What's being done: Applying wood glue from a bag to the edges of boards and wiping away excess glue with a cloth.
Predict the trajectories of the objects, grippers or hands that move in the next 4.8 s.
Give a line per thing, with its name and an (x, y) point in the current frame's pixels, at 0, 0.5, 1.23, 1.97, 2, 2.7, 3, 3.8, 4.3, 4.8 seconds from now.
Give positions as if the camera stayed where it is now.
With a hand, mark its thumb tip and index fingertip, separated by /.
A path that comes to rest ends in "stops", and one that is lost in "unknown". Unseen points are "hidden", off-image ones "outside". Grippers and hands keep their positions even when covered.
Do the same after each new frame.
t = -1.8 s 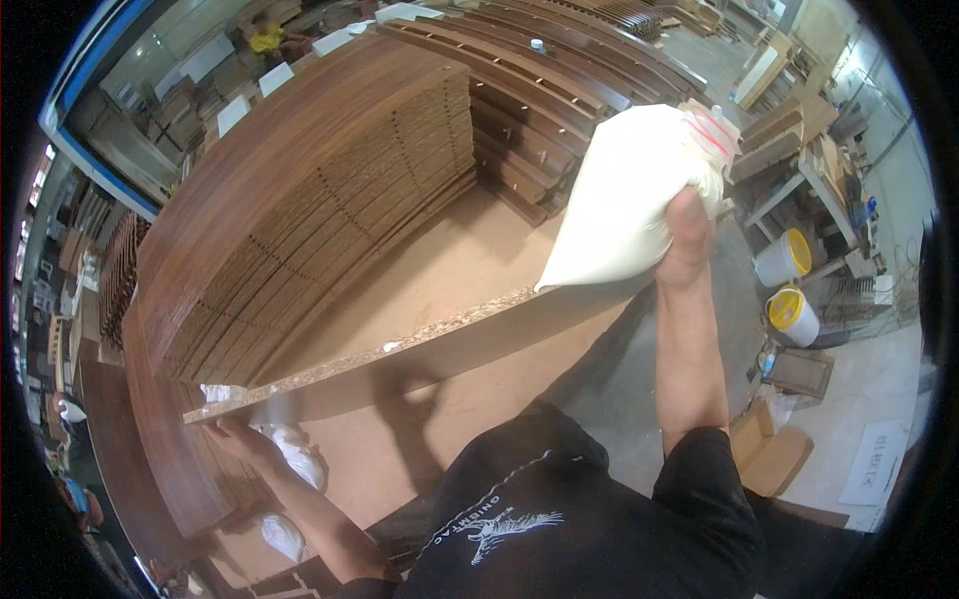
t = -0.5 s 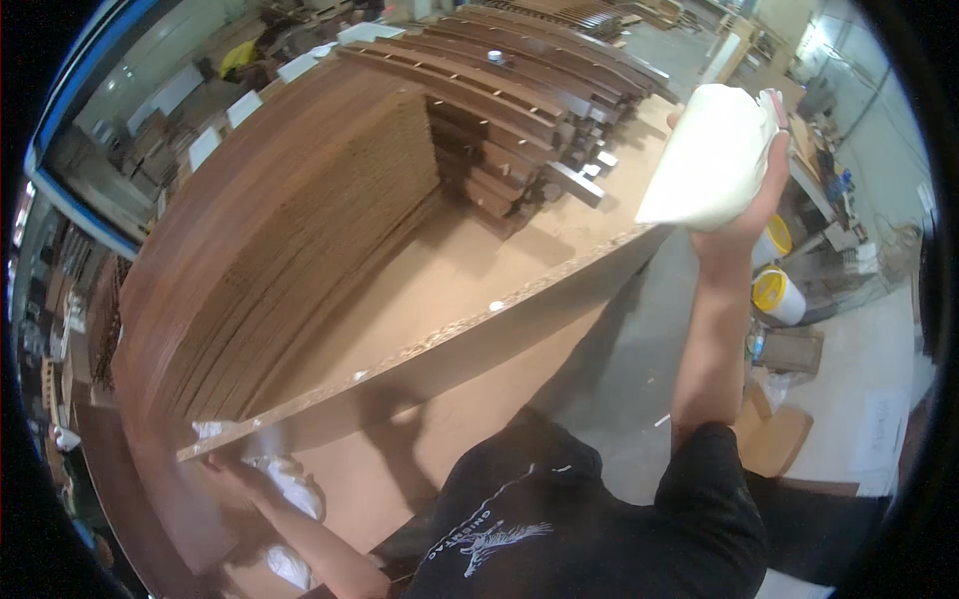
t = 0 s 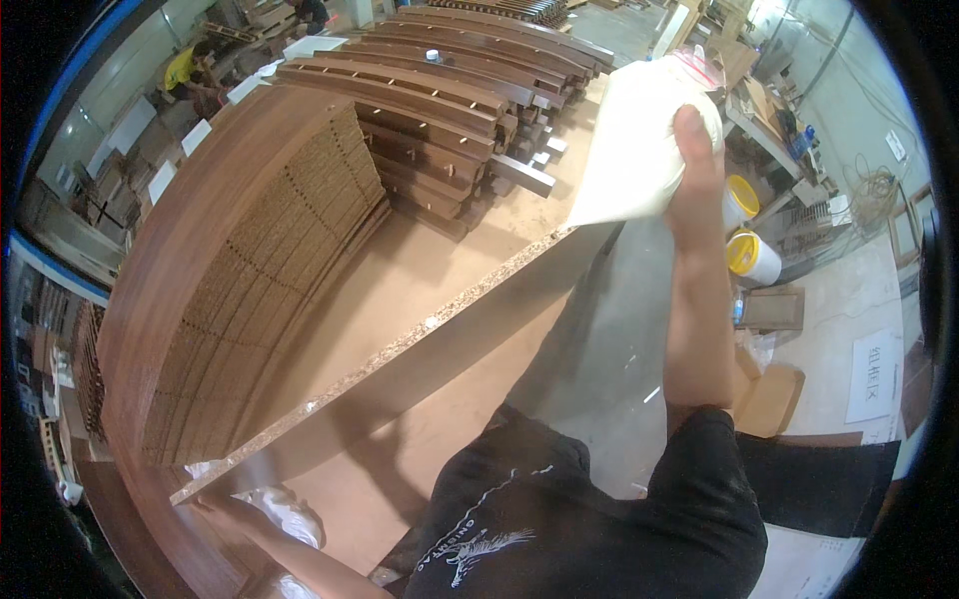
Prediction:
cream-yellow glue bag: (641, 144) (630, 148) (628, 149) (657, 135) (665, 132) (687, 125) (687, 126) (681, 128) (680, 130) (719, 156)
right hand: (680, 105)/(648, 98) (667, 111)/(636, 101) (655, 115)/(629, 100) (692, 103)/(660, 87) (707, 100)/(670, 80) (715, 92)/(692, 86) (713, 94)/(690, 87) (702, 97)/(683, 88) (701, 98)/(682, 89) (753, 138)/(732, 118)

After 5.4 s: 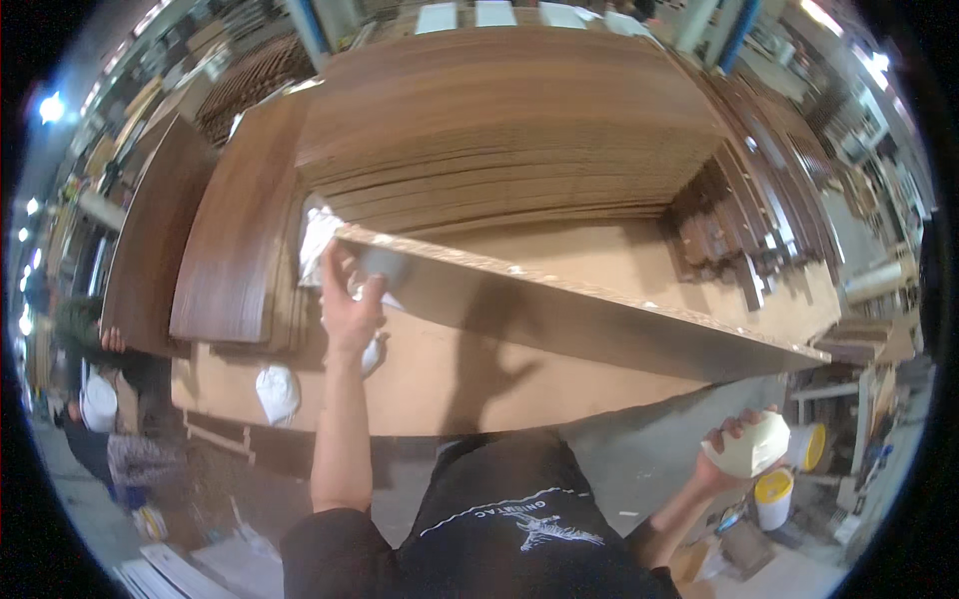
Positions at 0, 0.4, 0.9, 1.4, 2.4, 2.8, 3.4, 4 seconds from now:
cream-yellow glue bag: (749, 445) (469, 407) (218, 426) (238, 394) (263, 366) (263, 366) (263, 366) (316, 390)
white glue bag: (370, 353) (370, 353) (370, 353) (436, 390) (469, 392) (454, 391) (448, 393) (468, 393)
small clear plastic tray: hidden (343, 314) (343, 314) (343, 314) (343, 314) (343, 314) (339, 348) (361, 343)
left hand: (372, 277)/(340, 238) (476, 448)/(455, 391) (324, 446)/(309, 426) (330, 400)/(320, 383) (326, 362)/(321, 341) (332, 333)/(336, 323) (331, 376)/(332, 367) (377, 441)/(382, 402)
right hand: (778, 459)/(772, 407) (579, 397)/(522, 347) (369, 385)/(375, 350) (456, 377)/(448, 361) (491, 372)/(458, 371) (473, 371)/(443, 373) (464, 370)/(436, 377) (487, 370)/(456, 378)

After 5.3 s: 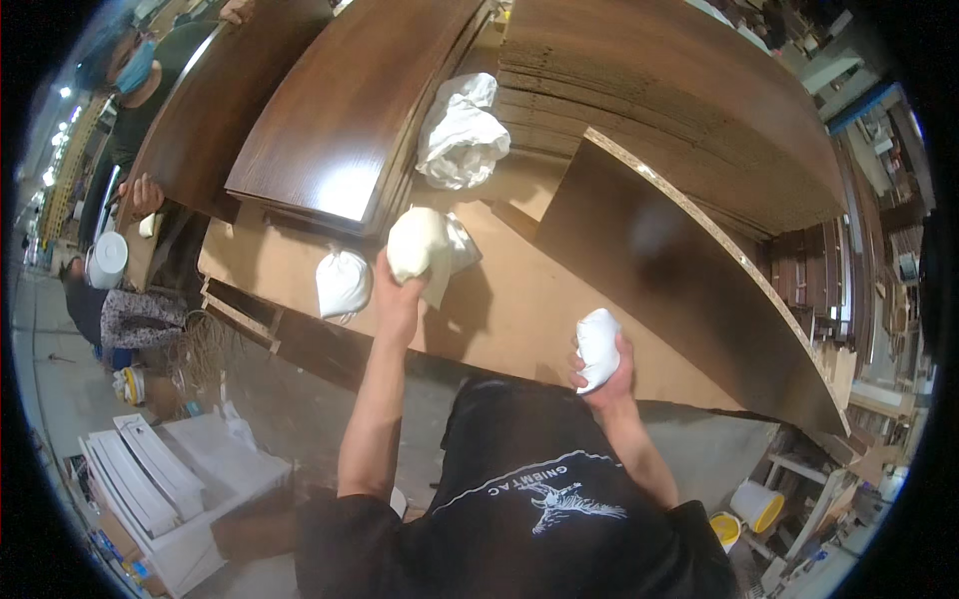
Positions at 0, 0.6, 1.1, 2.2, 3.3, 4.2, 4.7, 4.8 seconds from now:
cream-yellow glue bag: (420, 249) (445, 245) stops
white glue bag: (598, 347) (600, 349) (618, 349) (796, 283) hidden (775, 255) (726, 175) (715, 170)
left hand: (430, 273)/(413, 242) (432, 280)/(420, 252) (520, 221)/(503, 179) (621, 220)/(628, 156) (652, 243)/(677, 234) (618, 200)/(620, 188) (569, 170)/(619, 203) (572, 174)/(616, 206)
right hand: (624, 333)/(588, 326) (633, 329)/(594, 320) (646, 329)/(608, 302) (825, 298)/(816, 225) unknown

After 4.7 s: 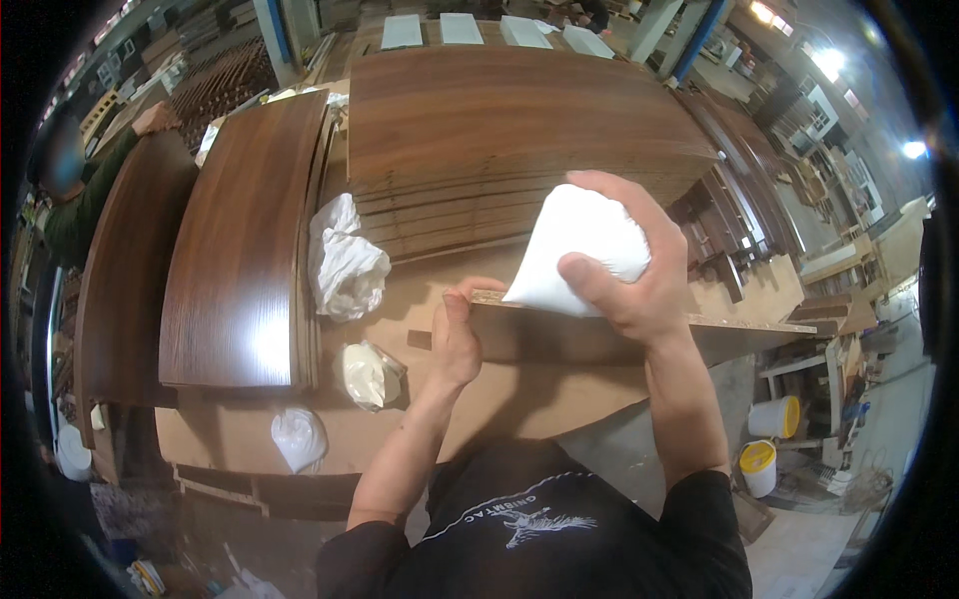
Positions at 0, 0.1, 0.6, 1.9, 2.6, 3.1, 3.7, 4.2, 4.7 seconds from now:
white glue bag: (577, 250) (565, 250) (541, 244) (666, 273) (739, 293) (767, 300) (792, 311) (809, 320) (817, 321)
left hand: (445, 288)/(501, 287) (450, 289)/(500, 289) (451, 293)/(494, 287) (430, 291)/(477, 298) (400, 291)/(451, 289) (390, 293)/(436, 284) (400, 286)/(430, 287) (364, 287)/(394, 269) (354, 282)/(384, 253)
right hand: (564, 262)/(584, 182) (546, 263)/(565, 183) (521, 252)/(540, 186) (648, 273)/(669, 226) (729, 288)/(744, 254) (759, 295)/(769, 267) (786, 306)/(795, 284) (806, 314)/(814, 294) (818, 313)/(822, 300)

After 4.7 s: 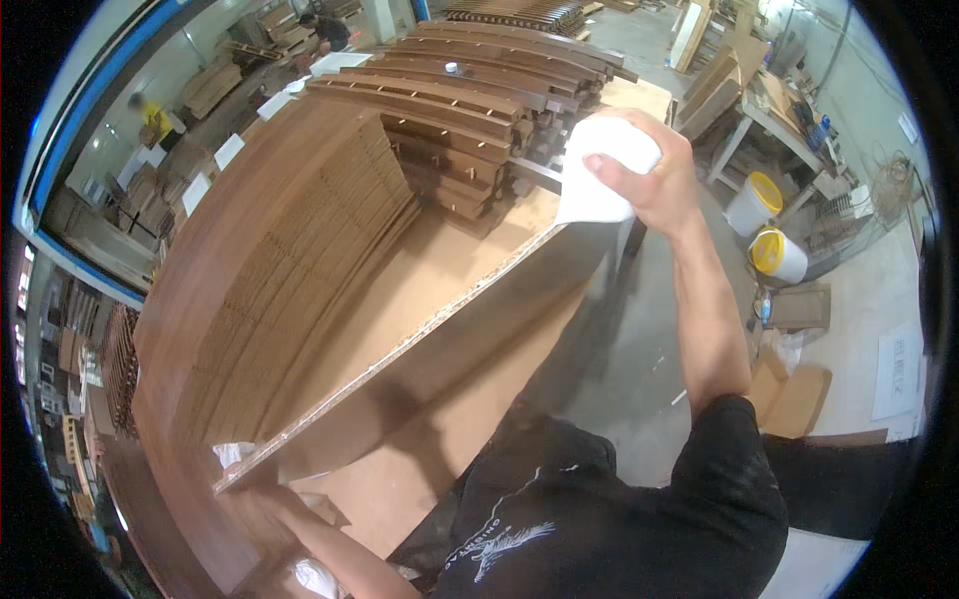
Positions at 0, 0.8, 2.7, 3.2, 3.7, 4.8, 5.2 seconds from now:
white glue bag: (602, 169) (657, 136) (466, 423) (362, 538) (345, 540) stops
left hand: (217, 490)/(227, 452) (215, 493)/(224, 454) (316, 515)/(307, 507) (374, 553)/(354, 542) (349, 570)/(352, 569) (527, 399)/(517, 383) (549, 365)/(538, 351)
right hand: (588, 161)/(593, 126) (648, 120)/(654, 101) (486, 400)/(448, 368) (367, 532)/(359, 517) (401, 516)/(399, 503) (603, 308)/(600, 306) (643, 165)/(639, 166)

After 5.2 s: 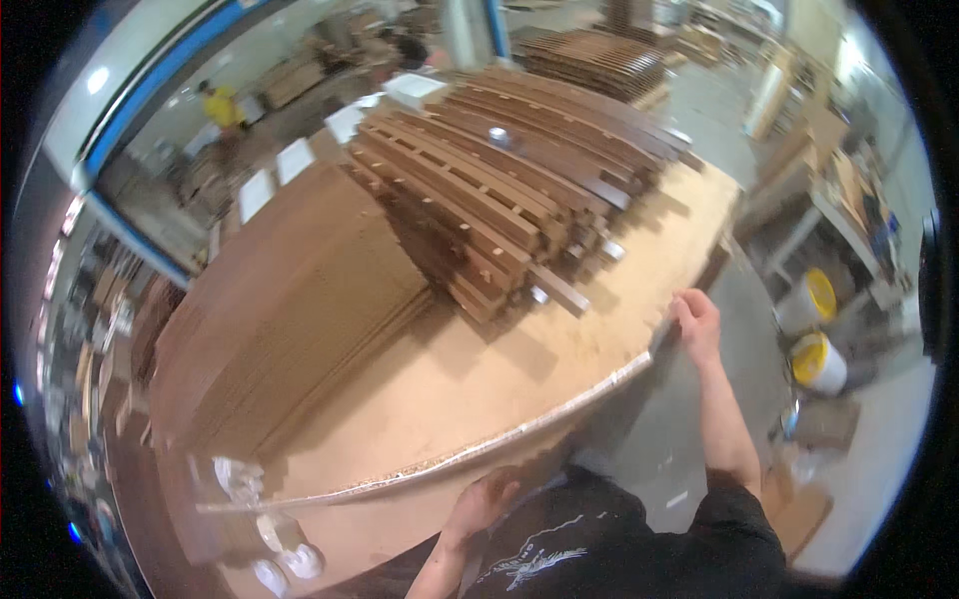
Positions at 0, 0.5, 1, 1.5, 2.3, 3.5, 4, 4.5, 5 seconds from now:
long brown wooden edge strip: hidden (500, 183) (553, 149) (780, 170) (215, 507) (245, 482) (249, 487) (309, 448) (289, 464)
left hand: (515, 486)/(511, 469) (554, 486)/(538, 483) (531, 496)/(517, 493) (484, 508)/(486, 502) (166, 521)/(158, 496) (237, 512)/(199, 472) (234, 507)/(200, 475) (233, 502)/(198, 467) (234, 501)/(197, 467)
right hand: (675, 300)/(672, 298) (488, 194)/(496, 182) (549, 151)/(541, 145) (791, 100)/(744, 68) (324, 517)/(271, 466) (313, 492)/(267, 453) (312, 499)/(273, 460) (256, 400)/(258, 324) (266, 429)/(287, 357)

